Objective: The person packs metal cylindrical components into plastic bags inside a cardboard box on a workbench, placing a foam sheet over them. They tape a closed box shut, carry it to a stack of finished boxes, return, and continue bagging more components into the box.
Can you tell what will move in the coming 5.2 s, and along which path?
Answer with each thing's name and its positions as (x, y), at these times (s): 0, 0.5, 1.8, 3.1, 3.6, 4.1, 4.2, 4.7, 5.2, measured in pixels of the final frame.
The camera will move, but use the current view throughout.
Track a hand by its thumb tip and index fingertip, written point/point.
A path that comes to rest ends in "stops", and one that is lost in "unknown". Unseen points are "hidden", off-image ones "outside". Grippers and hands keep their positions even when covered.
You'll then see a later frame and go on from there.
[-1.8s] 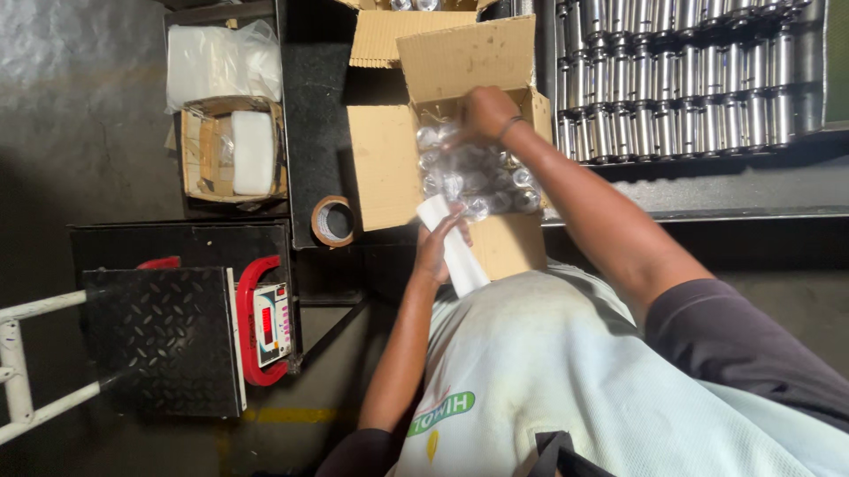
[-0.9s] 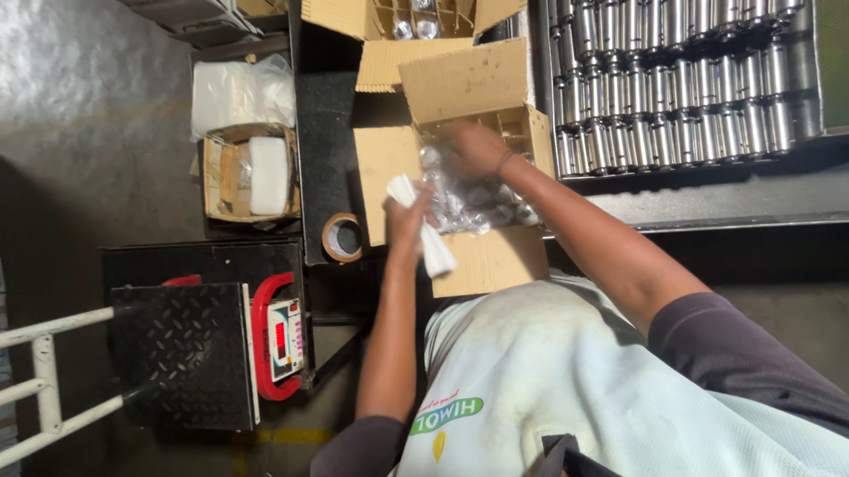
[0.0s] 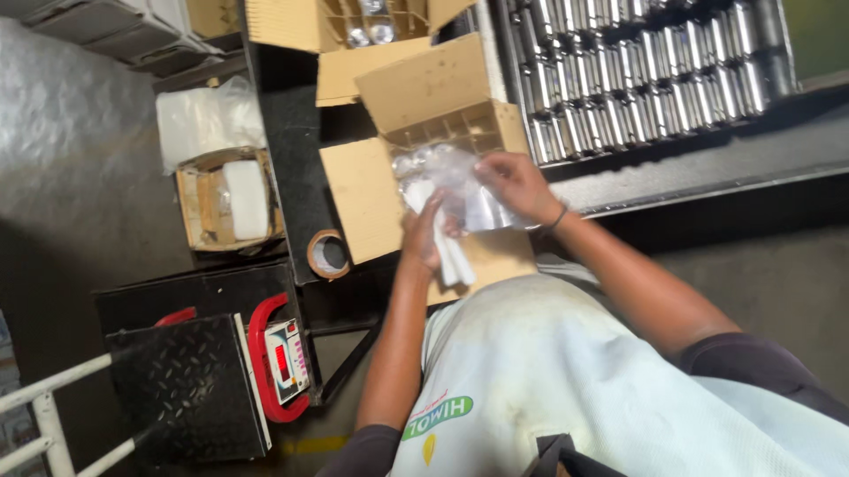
folded bundle of plastic bags: (439, 232) (402, 204) (425, 211) (423, 259) (451, 240) (428, 210) (417, 212) (436, 208) (463, 214)
shiny steel cylinder: hidden (545, 106) (484, 193) (400, 136) stops
shiny steel cylinder: hidden hidden hidden hidden hidden (564, 5) (564, 5) (555, 15) (481, 182)
small clear plastic bag: (475, 192) (439, 177) (447, 172) (401, 140) (399, 142) (399, 142) (399, 142) (399, 142) hidden
small clear plastic bag: hidden hidden hidden hidden (458, 217) (459, 182) (445, 190) (471, 173) (452, 186)
left hand: (444, 197)/(443, 187) (423, 196)/(422, 206) (443, 205)/(441, 196) (414, 236)/(423, 221) (432, 214)/(433, 198) (449, 197)/(440, 202) (435, 203)/(425, 213) (456, 192)/(452, 204) (475, 194)/(479, 194)
right hand: (477, 179)/(478, 185) (521, 122)/(514, 94) (515, 171)/(511, 195) (400, 128)/(393, 116) (460, 192)/(465, 191) (503, 157)/(500, 111) (516, 84)/(543, 44) (533, 35)/(567, 37) (483, 194)/(473, 173)

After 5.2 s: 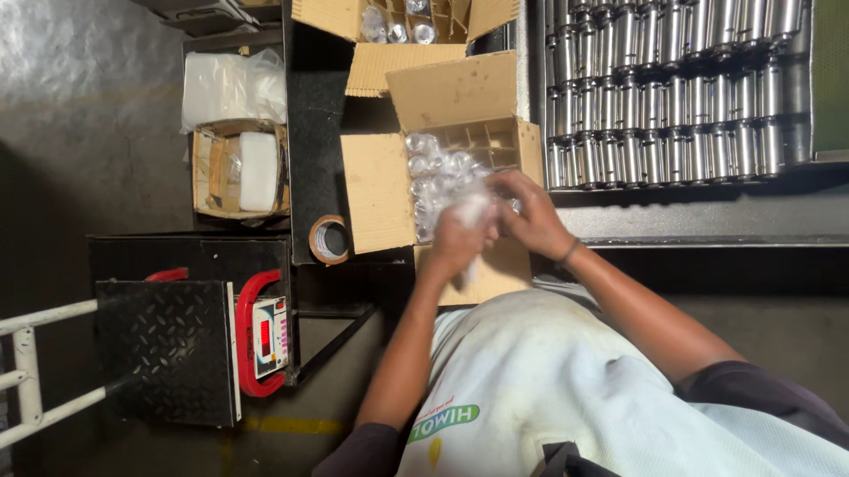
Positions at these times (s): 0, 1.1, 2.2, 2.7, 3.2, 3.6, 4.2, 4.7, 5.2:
folded bundle of plastic bags: (470, 225) (443, 238) (416, 219) (442, 211) (441, 232) (433, 263) (448, 249) (450, 212) (420, 206)
shiny steel cylinder: (494, 199) (440, 141) stops
shiny steel cylinder: hidden hidden (623, 62) (503, 199) (491, 228) (471, 132) (461, 140) stops
small clear plastic bag: (464, 196) (440, 141) (440, 141) hidden hidden hidden hidden hidden hidden
small clear plastic bag: hidden (485, 203) (436, 190) (469, 158) (487, 223) (468, 127) (460, 140) (459, 142) hidden
small clear plastic bag: hidden hidden hidden hidden hidden hidden hidden (492, 209) (461, 190)
left hand: (485, 208)/(489, 208) (448, 198)/(454, 196) (429, 209)/(422, 215) (461, 201)/(458, 199) (442, 198)/(445, 192) (436, 227)/(437, 222) (456, 229)/(461, 218) (475, 189)/(468, 191) (443, 200)/(434, 209)
right hand: (493, 209)/(487, 188) (487, 188)/(491, 195) (595, 80)/(617, 62) (539, 171)/(523, 199) (494, 204)/(469, 203) (483, 159)/(485, 118) (457, 151)/(453, 136) (516, 200)/(517, 189) (638, 62)/(671, 44)

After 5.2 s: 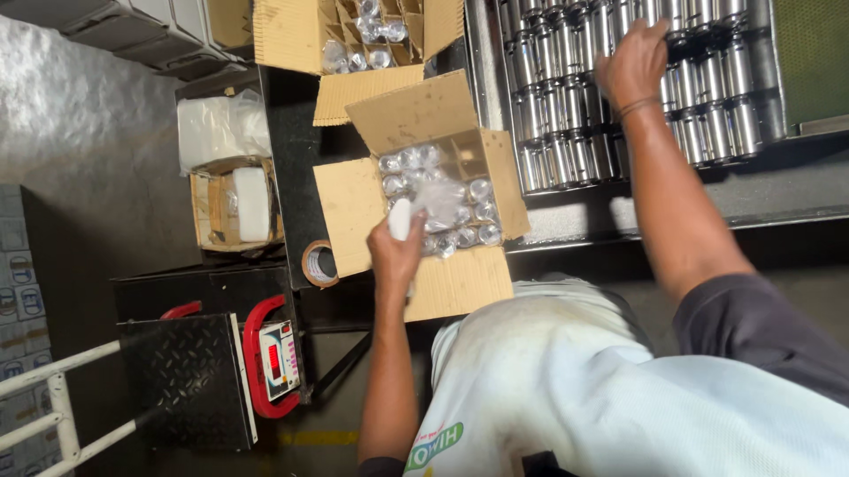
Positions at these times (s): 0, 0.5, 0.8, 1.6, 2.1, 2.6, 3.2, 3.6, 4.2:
folded bundle of plastic bags: (399, 221) (439, 222) (459, 229) (433, 272) (450, 242) (425, 223) (429, 219) (437, 249) (457, 263)
shiny steel cylinder: (626, 33) (477, 206) (474, 221) (465, 161) (456, 171) stops
shiny steel cylinder: hidden hidden hidden hidden hidden hidden (513, 170) (485, 244) (472, 232)
small clear plastic bag: (438, 201) (462, 190) (440, 215) (468, 160) hidden hidden hidden hidden hidden
small clear plastic bag: hidden hidden hidden hidden (479, 217) (463, 208) (463, 201) (483, 238) (470, 228)
left hand: (420, 213)/(414, 223) (450, 217)/(450, 203) (468, 224)/(473, 217) (429, 244)/(436, 236) (447, 217)/(450, 204) (447, 216)/(442, 215) (445, 208)/(440, 214) (437, 213)/(445, 211) (453, 243)/(452, 233)
right hand: (602, 52)/(634, 28) (516, 189)/(493, 204) (474, 220)/(471, 200) (465, 149)/(474, 134) (474, 195)/(481, 205) (509, 189)/(512, 148) (536, 152)/(527, 175) (487, 210)/(467, 215) (461, 232)/(435, 220)

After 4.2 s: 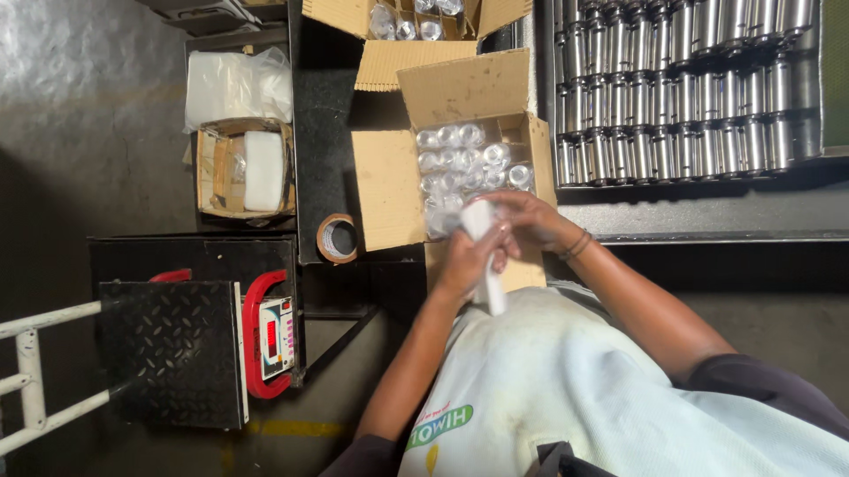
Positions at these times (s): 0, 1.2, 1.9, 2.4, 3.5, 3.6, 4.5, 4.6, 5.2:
folded bundle of plastic bags: (486, 249) (468, 250) (496, 222) (470, 201) (475, 201) (477, 201) (491, 240) (469, 240) (449, 263)
shiny steel cylinder: (504, 219) (495, 135) stops
shiny steel cylinder: hidden hidden hidden (716, 25) (639, 95) (640, 108) (526, 216) (521, 244) (508, 157)
small clear plastic bag: (499, 216) (488, 134) hidden hidden hidden hidden hidden hidden hidden
small clear plastic bag: hidden hidden (522, 229) (490, 180) (506, 188) (508, 189) (519, 227) (513, 238) (506, 157)
left hand: (484, 228)/(483, 218) (471, 228)/(479, 218) (519, 200)/(518, 195) (492, 190)/(489, 201) (498, 194)/(493, 200) (501, 193)/(497, 202) (510, 206)/(516, 214) (480, 204)/(485, 214) (453, 225)/(453, 224)
right hand: (491, 219)/(463, 205) (494, 157)/(490, 141) (532, 214)/(512, 179) (707, 31)/(732, 26) (669, 89)/(658, 74) (652, 116)/(664, 93) (538, 212)/(532, 190) (518, 225)/(499, 233) (523, 175)/(520, 168)

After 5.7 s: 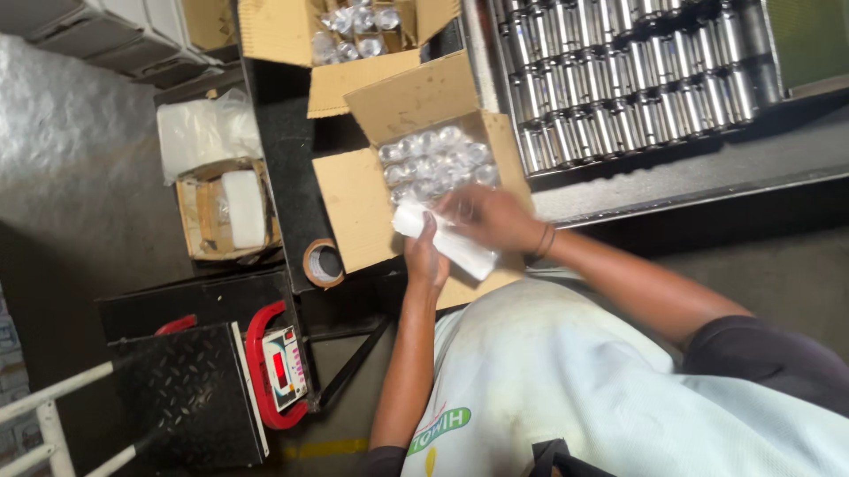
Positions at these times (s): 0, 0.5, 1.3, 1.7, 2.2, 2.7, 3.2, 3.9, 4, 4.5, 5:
cardboard box with dividers: (438, 182) (438, 182) (438, 182) (438, 182) (438, 182) (438, 182) (443, 208) (424, 248) (424, 247) (425, 247) (428, 229)
folded bundle of plastic bags: (443, 240) (462, 229) (429, 206) (489, 226) (417, 269) (418, 285) (399, 273) (326, 273) (376, 271) (385, 267) (403, 293)
shiny steel cylinder: hidden hidden (515, 191) (514, 219) (515, 223) hidden hidden hidden hidden hidden hidden
small clear plastic bag: hidden (490, 226) (473, 183) (463, 200) (484, 219) hidden hidden hidden hidden hidden hidden
left hand: (438, 218)/(442, 203) (480, 213)/(480, 216) (452, 199)/(450, 213) (494, 223)/(498, 213) (434, 247)/(434, 253) (429, 289)/(419, 275) (414, 264)/(416, 266) (373, 249)/(338, 241) (406, 244)/(404, 219) (408, 238)/(388, 217) (452, 249)/(438, 225)
right hand: (452, 216)/(448, 196) (493, 220)/(475, 192) (531, 183)/(519, 202) (505, 214)/(500, 189) (511, 236)/(505, 200) (563, 160)/(548, 169) (515, 253)/(518, 253) (427, 315)/(447, 251) (439, 318)/(448, 253) (451, 282)/(456, 211) (338, 277)/(337, 270)

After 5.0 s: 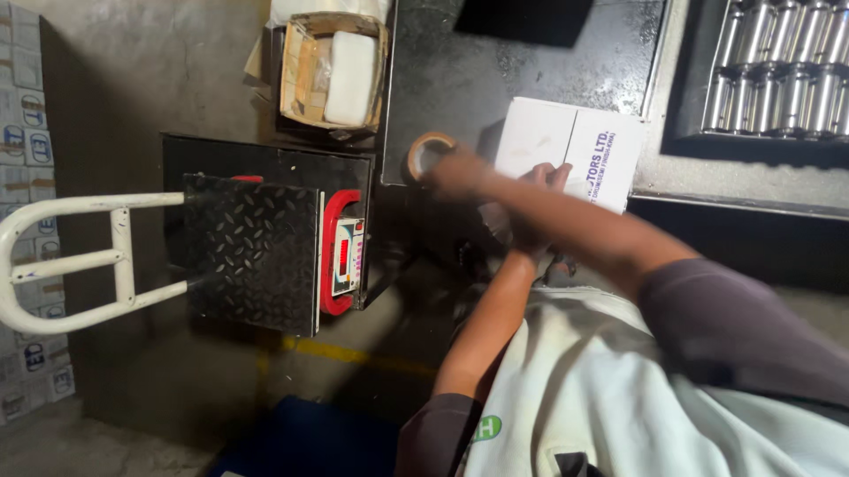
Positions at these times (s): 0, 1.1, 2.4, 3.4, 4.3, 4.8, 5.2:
cardboard box with dividers: (570, 156) (565, 175) (566, 174) (566, 174) (522, 194) (296, 238) (293, 230)
brown tape roll: (431, 158) (588, 175) hidden (450, 243) (418, 140) stops
folded bundle of plastic bags: (499, 220) (527, 221) hidden (424, 276) (475, 279) (317, 314) (305, 342)
left hand: (570, 190)/(567, 159) (592, 215)/(558, 171) (546, 234)/(537, 230) (441, 253)/(438, 256) (482, 283)/(487, 278) (327, 310)/(312, 299) (288, 323)/(301, 317)
right hand: (433, 183)/(432, 176) (579, 94)/(586, 82) (502, 259)/(510, 230) (447, 265)/(454, 250) (575, 91)/(557, 106) (287, 148)/(300, 156) (314, 160)/(312, 157)

